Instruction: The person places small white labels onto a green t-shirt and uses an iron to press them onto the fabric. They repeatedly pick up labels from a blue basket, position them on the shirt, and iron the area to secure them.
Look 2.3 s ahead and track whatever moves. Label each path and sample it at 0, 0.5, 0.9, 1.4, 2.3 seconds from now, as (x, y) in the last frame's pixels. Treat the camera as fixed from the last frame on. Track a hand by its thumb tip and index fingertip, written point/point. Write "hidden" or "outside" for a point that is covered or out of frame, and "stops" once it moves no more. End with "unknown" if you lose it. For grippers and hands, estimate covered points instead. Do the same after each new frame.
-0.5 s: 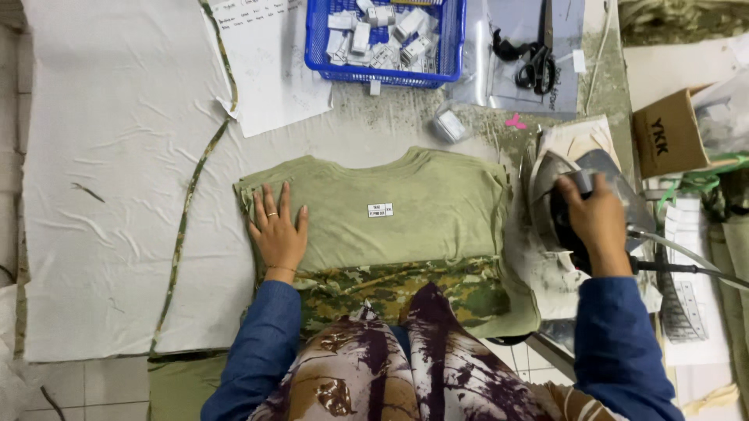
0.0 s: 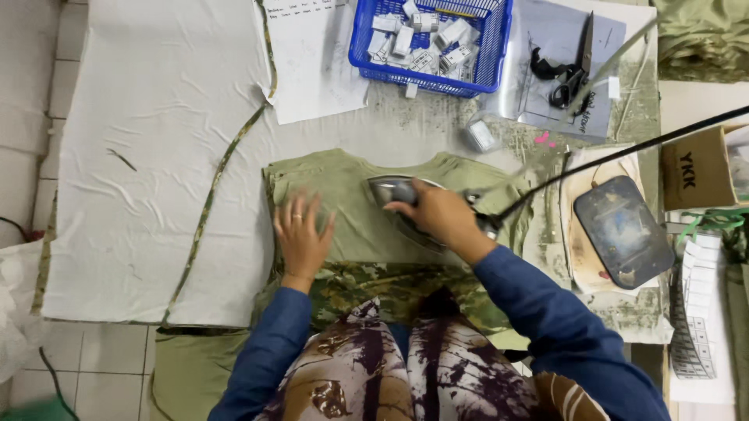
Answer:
black and silver steam iron: (424, 210) (611, 245) (623, 252) stops
green and camouflage t-shirt: (392, 284) (396, 284) (396, 282) (402, 237) (401, 219)
left hand: (335, 214)/(318, 197) (378, 297)/(371, 294) (376, 283)/(385, 277) (333, 218)/(326, 212) (372, 204)/(372, 180)
right hand: (388, 208)/(413, 187) (625, 203)/(652, 218) (400, 286)/(404, 284) (484, 214)/(485, 207) (431, 216)/(436, 185)

